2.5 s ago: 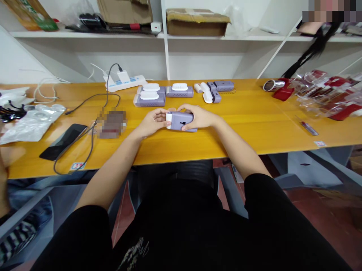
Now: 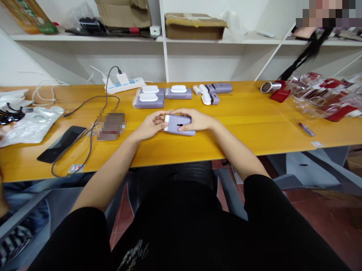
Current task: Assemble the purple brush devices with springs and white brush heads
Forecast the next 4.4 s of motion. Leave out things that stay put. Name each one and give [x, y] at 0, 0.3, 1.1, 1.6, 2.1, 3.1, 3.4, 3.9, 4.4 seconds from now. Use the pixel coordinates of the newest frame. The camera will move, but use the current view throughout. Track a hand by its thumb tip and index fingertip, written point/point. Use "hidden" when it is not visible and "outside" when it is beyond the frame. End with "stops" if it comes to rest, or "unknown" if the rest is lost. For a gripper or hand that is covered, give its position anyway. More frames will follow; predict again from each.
purple brush device body: [180, 125] [186, 131] [189, 122] [184, 123] [182, 124] [181, 124] [181, 124] [175, 125] [171, 123]
small white end piece: [167, 123] [172, 131] [176, 123] [173, 124] [171, 125] [170, 125] [169, 125] hidden hidden
translucent plastic cap: [171, 114] [171, 114] [161, 118] [169, 125] [169, 125] [170, 125] [169, 125] [163, 125] hidden
left hand: [171, 125]/[170, 115] [170, 124]/[168, 113] [163, 127]/[163, 110] [172, 134]/[173, 116] [172, 135]/[173, 116] [174, 135]/[174, 116] [174, 134]/[175, 115] [175, 138]/[174, 115] [168, 134]/[167, 114]
right hand: [179, 132]/[169, 115] [183, 135]/[178, 124] [186, 123]/[181, 115] [183, 133]/[177, 116] [182, 132]/[176, 117] [179, 133]/[174, 119] [178, 133]/[174, 118] [171, 132]/[167, 107] [209, 97]/[212, 90]

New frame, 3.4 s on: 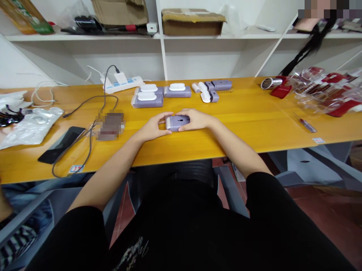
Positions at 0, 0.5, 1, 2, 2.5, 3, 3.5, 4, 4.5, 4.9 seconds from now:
purple brush device body: [180, 123] [174, 124] [170, 122] [171, 123] stops
white oval brush head: [205, 96] [205, 96] [205, 96] [190, 106] [174, 118] stops
left hand: [173, 133]/[174, 114] [174, 136]/[173, 114] [167, 133]/[166, 113] [168, 133]/[167, 113] [169, 134]/[167, 113] [169, 133]/[168, 115] stops
right hand: [178, 131]/[173, 117] [170, 131]/[166, 105] [208, 95]/[211, 88] [191, 111]/[190, 103] [175, 125]/[174, 117] [174, 122]/[172, 116] [174, 122]/[170, 116] [174, 121]/[171, 115] [174, 122]/[169, 116] [173, 122]/[168, 115]

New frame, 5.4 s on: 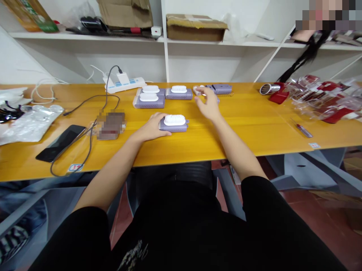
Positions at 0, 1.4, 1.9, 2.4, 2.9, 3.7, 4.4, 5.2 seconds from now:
purple brush device body: [174, 126] [167, 120] stops
white oval brush head: [175, 120] [167, 115] stops
small purple end housing: [217, 99] [187, 128] [179, 134] stops
metal coil spring: hidden hidden hidden hidden hidden [184, 111] [192, 112] [190, 122]
left hand: [171, 134]/[170, 117] [172, 127]/[166, 106] [180, 141]/[181, 129] [179, 140]/[181, 129] [179, 140]/[181, 129] [178, 140]/[180, 131] [177, 140]/[181, 129] [173, 135]/[181, 129]
right hand: [193, 95]/[194, 90] [187, 125]/[186, 125] [213, 99]/[215, 91] [217, 98]/[220, 92] [224, 108]/[222, 104] [180, 129]/[179, 121] [190, 116]/[189, 111] [181, 131]/[182, 124]

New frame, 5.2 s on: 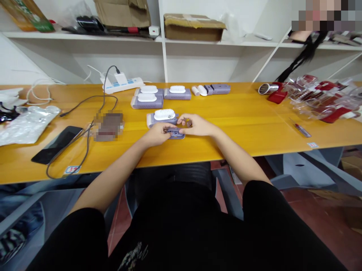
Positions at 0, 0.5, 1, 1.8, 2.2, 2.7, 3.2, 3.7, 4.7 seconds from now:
metal coil spring: [188, 123] [182, 125] [182, 126] [183, 115] [183, 109] [188, 112] [188, 116] [188, 116] [185, 119]
right hand: [179, 132]/[180, 125] [181, 134]/[178, 128] [178, 132]/[179, 130] [178, 134]/[179, 132] [179, 117]/[183, 119] [177, 122]/[178, 118] [177, 125]/[177, 122] stops

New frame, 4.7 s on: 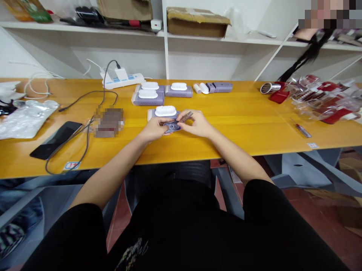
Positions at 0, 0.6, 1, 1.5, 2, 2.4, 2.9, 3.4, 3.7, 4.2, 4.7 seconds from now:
metal coil spring: [187, 117] [189, 121] [186, 123] [189, 118] [191, 118] [192, 118] [190, 122] [190, 125] stops
right hand: [177, 124]/[178, 121] [178, 127]/[177, 124] [177, 126]/[175, 125] [177, 124]/[178, 121] [178, 124]/[181, 122] [179, 124]/[181, 122] [178, 126]/[182, 126] stops

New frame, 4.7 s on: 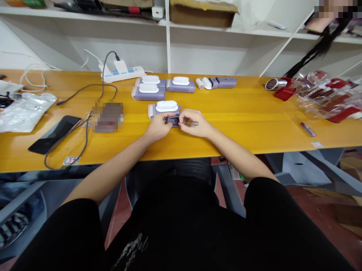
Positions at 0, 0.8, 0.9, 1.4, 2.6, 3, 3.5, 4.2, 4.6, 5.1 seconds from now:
right hand: [180, 125]/[182, 124] [178, 125]/[181, 125] [179, 126]/[181, 125] [179, 126]/[180, 124] [180, 124]/[180, 122] [182, 124]/[175, 124] [179, 123]/[177, 121] stops

